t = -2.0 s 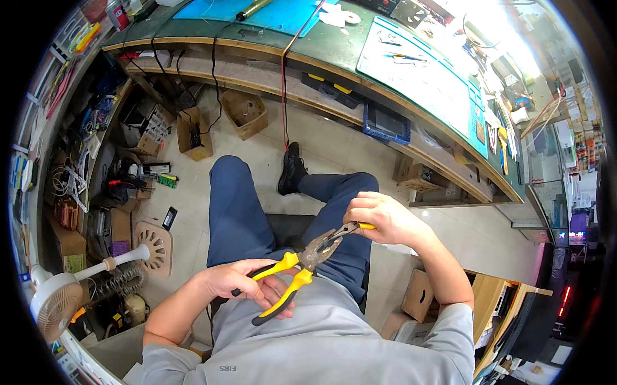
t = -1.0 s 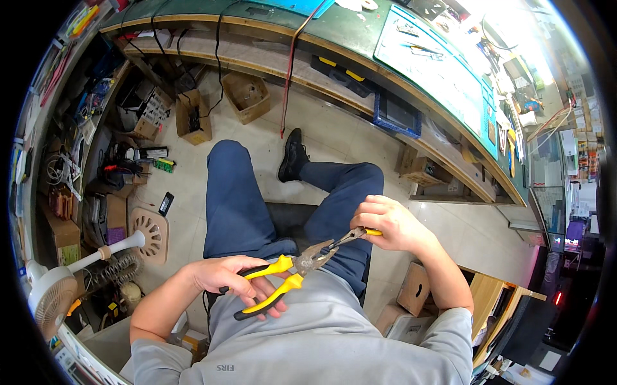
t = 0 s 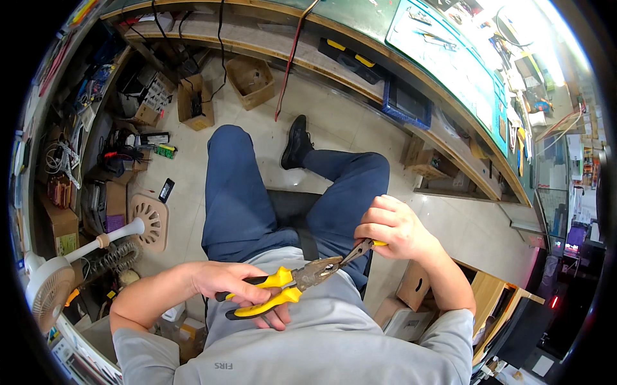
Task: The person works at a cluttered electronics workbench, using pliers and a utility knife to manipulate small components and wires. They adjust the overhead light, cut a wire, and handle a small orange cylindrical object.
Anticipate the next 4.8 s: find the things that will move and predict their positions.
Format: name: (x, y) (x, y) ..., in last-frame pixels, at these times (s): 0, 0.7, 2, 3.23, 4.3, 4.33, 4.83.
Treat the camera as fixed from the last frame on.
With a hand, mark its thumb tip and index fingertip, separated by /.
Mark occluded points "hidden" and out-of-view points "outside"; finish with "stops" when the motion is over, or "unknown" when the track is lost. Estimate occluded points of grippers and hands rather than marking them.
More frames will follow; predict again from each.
large yellow-and-black combination pliers: (285, 285) (276, 292) (276, 209) (264, 188) (284, 260) (283, 259) (278, 264)
yellow-handled needle-nose pliers: (371, 243) (369, 247) (354, 239) (330, 234) (368, 221) (368, 220) (368, 216)
small flat metal piece: (339, 264) (332, 264) (310, 237) (290, 219) (334, 238) stops
left hand: (272, 296)/(289, 305) (262, 308)/(276, 317) (282, 254)/(287, 232) (290, 220)/(283, 199) (269, 291)/(291, 281) (267, 290)/(290, 282) (257, 294)/(286, 285)
right hand: (363, 243)/(361, 235) (368, 245)/(365, 236) (348, 249)/(352, 248) (326, 245)/(326, 233) (369, 220)/(363, 213) (368, 221)/(361, 213) (367, 214)/(357, 207)

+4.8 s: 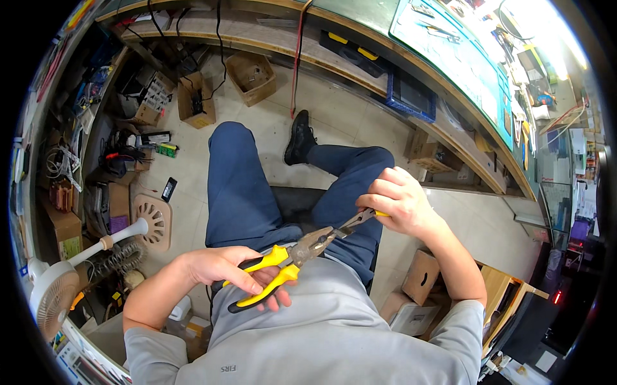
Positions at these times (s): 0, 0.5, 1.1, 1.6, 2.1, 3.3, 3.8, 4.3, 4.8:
large yellow-and-black combination pliers: (284, 263) (284, 267) (281, 297) (258, 312) (253, 271) (261, 280) (274, 309) (284, 319) (242, 243)
yellow-handled needle-nose pliers: (374, 212) (370, 219) (367, 252) (433, 193) (379, 223) (353, 239) (368, 267) (379, 275) (420, 196)
small flat metal piece: (340, 233) (339, 240) (336, 272) (307, 298) (292, 237) (309, 255) (333, 289) (349, 299) (280, 193)
left hand: (263, 294)/(292, 284) (268, 290)/(290, 290) (268, 316)/(281, 323) (245, 322)/(260, 324) (230, 286)/(252, 298) (239, 297)/(262, 306) (254, 321)/(278, 328) (256, 338)/(280, 333) (222, 269)/(249, 270)
right hand: (373, 210)/(363, 203) (370, 221)/(361, 211) (370, 251)/(371, 243) (437, 208)/(439, 206) (377, 228)/(381, 219) (360, 238)/(359, 233) (375, 259)/(370, 251) (388, 264)/(381, 257) (422, 198)/(414, 184)

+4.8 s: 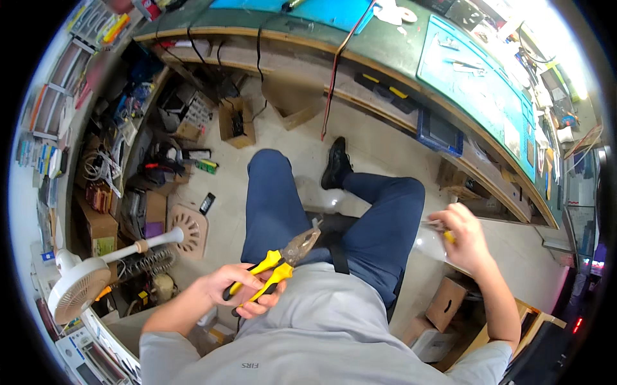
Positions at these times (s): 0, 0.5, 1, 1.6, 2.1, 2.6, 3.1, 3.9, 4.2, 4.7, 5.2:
large yellow-and-black combination pliers: (280, 264) (293, 260) (303, 269) (311, 277) (291, 208) (291, 192) (294, 191) (294, 192) (295, 192) (296, 194) (330, 232)
yellow-handled needle-nose pliers: (444, 231) (372, 236) (370, 238) (380, 236) (370, 246) (361, 265) (357, 259) (362, 257) (362, 258) (364, 260) (399, 246)
small flat metal piece: (317, 222) (309, 203) (325, 215) (342, 205) (340, 209) (327, 235) (327, 231) (328, 233) (329, 232) (331, 233) (375, 209)
left hand: (258, 285)/(283, 288) (266, 280)/(284, 295) (275, 288)/(300, 301) (279, 310)/(328, 299) (318, 245)/(312, 215) (318, 223)/(312, 200) (320, 225)/(314, 201) (320, 229)/(315, 199) (322, 229)/(317, 200) (323, 235)/(319, 201) (337, 273)/(350, 234)
right hand: (446, 232)/(439, 220) (363, 245)/(359, 223) (358, 246)/(357, 234) (367, 244)/(368, 240) (356, 256)/(351, 265) (345, 271)/(345, 295) (345, 269)/(352, 276) (353, 266)/(367, 268) (353, 267)/(367, 269) (354, 268)/(366, 271) (386, 251)/(393, 252)

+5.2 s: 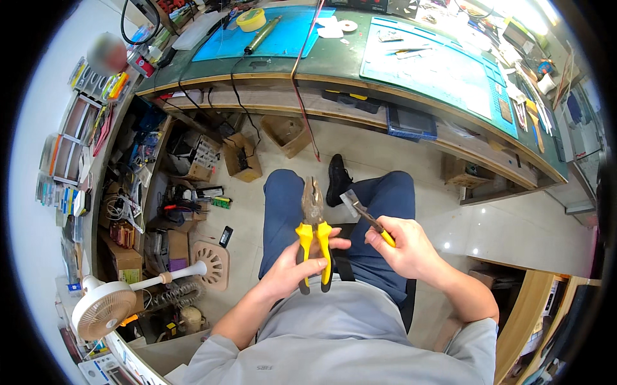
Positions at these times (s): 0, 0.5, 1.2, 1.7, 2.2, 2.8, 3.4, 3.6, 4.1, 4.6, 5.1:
large yellow-and-black combination pliers: (313, 229) (338, 237) (343, 236) (340, 236) (322, 214) (308, 199) (310, 205) (307, 207) (306, 214) (309, 212) (322, 208)
yellow-handled needle-nose pliers: (382, 232) (390, 233) (396, 238) (397, 241) (395, 241) (375, 247) (368, 246) (368, 246) (369, 247) (369, 247) (382, 246)
small flat metal piece: (351, 202) (363, 204) (368, 215) (370, 217) (358, 222) (343, 221) (341, 228) (341, 229) (337, 234) (338, 233) (344, 231)
left hand: (324, 264)/(334, 230) (336, 267)/(348, 244) (338, 260)/(347, 243) (342, 259)/(341, 240) (343, 242)/(335, 221) (334, 224)/(327, 202) (339, 231)/(329, 206) (339, 232)/(328, 206) (340, 239)/(329, 213) (340, 239)/(332, 211) (338, 229)/(337, 208)
right hand: (368, 238)/(379, 239) (375, 235)/(389, 244) (385, 245)/(397, 249) (387, 248)/(400, 252) (400, 249)/(405, 247) (366, 253)/(371, 237) (362, 249)/(363, 237) (367, 248)/(365, 235) (368, 247)/(365, 235) (367, 249)/(365, 236) (377, 253)/(378, 241)

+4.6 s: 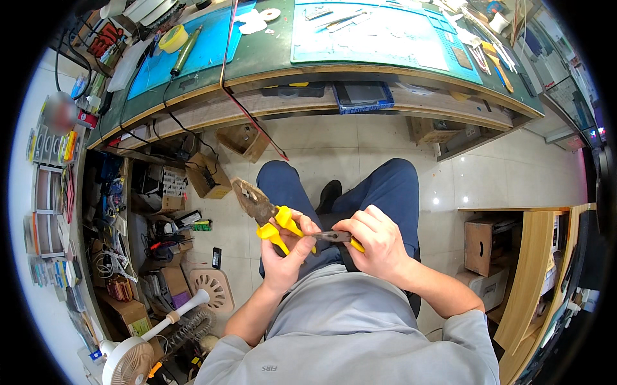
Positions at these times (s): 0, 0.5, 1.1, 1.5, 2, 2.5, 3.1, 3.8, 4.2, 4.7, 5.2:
large yellow-and-black combination pliers: (275, 222) (288, 213) (303, 219) (316, 257) (321, 274) (322, 274) (320, 276) (320, 275) (312, 288) (309, 298) (309, 301)
yellow-handled needle-nose pliers: (350, 239) (364, 234) (373, 232) (397, 229) (390, 245) (391, 244) (391, 245) (390, 245) (389, 264) (397, 276) (398, 283)
small flat metal piece: (312, 235) (319, 230) (335, 223) (360, 216) (351, 238) (352, 237) (352, 237) (352, 237) (348, 256) (355, 272) (355, 275)
left hand: (316, 241)/(299, 214) (311, 230)/(305, 209) (313, 239)/(310, 217) (314, 275)/(317, 251) (311, 293)/(322, 266) (311, 292)/(320, 266) (312, 293)/(319, 267) (312, 292)/(318, 266) (321, 300)/(313, 286) (306, 311)/(304, 294) (304, 314)/(302, 299)
right hand: (348, 241)/(342, 230) (360, 242)/(358, 229) (366, 240)/(374, 236) (387, 240)/(396, 241) (385, 254)/(398, 254) (385, 253)/(401, 255) (386, 254)/(401, 255) (386, 255)/(398, 256) (386, 271)/(395, 271) (395, 283)/(396, 275) (398, 291)/(402, 288)

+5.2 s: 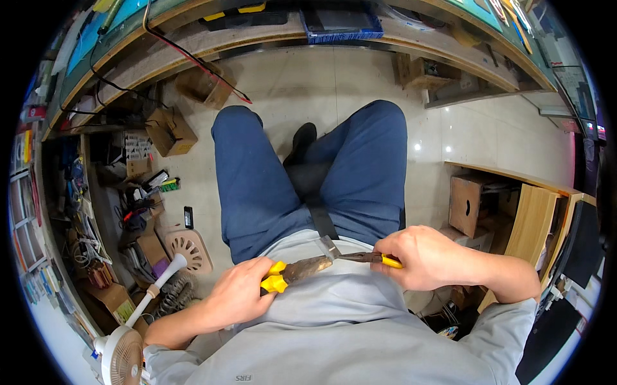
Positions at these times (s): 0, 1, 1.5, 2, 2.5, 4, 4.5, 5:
large yellow-and-black combination pliers: (277, 276) (262, 276) (271, 272) (272, 270) (274, 271) (277, 271) (276, 275) (294, 317)
yellow-handled needle-nose pliers: (382, 259) (398, 216) (364, 226) (371, 231) (374, 238) (375, 239) (376, 245) (417, 300)
small flat metal piece: (330, 247) (286, 231) (318, 240) (330, 243) (334, 251) (336, 253) (336, 258) (359, 312)
left hand: (273, 292)/(269, 274) (266, 282)/(255, 276) (260, 287)/(257, 271) (264, 288)/(265, 259) (264, 288)/(266, 261) (268, 286)/(269, 262) (272, 289)/(267, 269) (275, 316)/(270, 298)
right hand: (381, 270)/(387, 265) (395, 228)/(383, 213) (364, 234)/(354, 219) (364, 244)/(378, 237) (367, 252)/(379, 242) (369, 254)/(380, 244) (371, 258)/(382, 248) (442, 284)/(434, 274)

